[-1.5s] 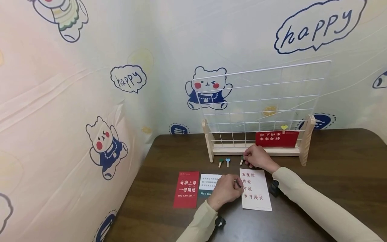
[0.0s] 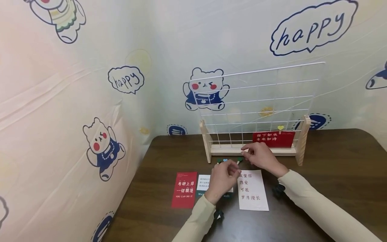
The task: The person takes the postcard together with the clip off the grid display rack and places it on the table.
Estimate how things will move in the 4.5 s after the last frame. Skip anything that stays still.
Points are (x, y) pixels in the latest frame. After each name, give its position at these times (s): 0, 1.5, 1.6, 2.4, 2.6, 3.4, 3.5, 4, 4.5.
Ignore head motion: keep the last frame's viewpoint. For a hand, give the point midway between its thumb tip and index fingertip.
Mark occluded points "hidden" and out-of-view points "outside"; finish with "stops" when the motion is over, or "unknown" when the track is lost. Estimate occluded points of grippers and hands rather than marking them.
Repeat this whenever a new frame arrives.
red landscape postcard with white writing: (273, 139) (273, 139) (273, 139) (273, 139) (273, 139) (272, 140) (272, 140) (271, 140) (272, 148)
left hand: (234, 170) (245, 138) (245, 138) (247, 137) (248, 137) (250, 135) (250, 135) (249, 136) (247, 141)
right hand: (237, 152) (268, 130) (270, 129) (275, 128) stops

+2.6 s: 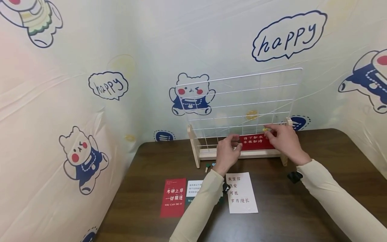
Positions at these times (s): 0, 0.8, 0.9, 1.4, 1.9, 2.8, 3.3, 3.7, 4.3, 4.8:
red landscape postcard with white writing: (258, 142) (257, 142) (257, 142) (257, 143) (258, 150) (269, 170) (271, 174) (275, 178) (275, 181) (275, 182)
wooden clip with yellow heart: (265, 132) (265, 132) (265, 132) (265, 132) (267, 131) (267, 141) (264, 149) (263, 154) (263, 159) (264, 161)
left hand: (235, 140) (237, 138) (237, 138) (235, 139) (234, 144) (244, 161) (248, 166) (248, 170) stops
right hand: (260, 130) (260, 130) (260, 130) (260, 129) (261, 129) (262, 139) (259, 147) (258, 152) (257, 157) (259, 159)

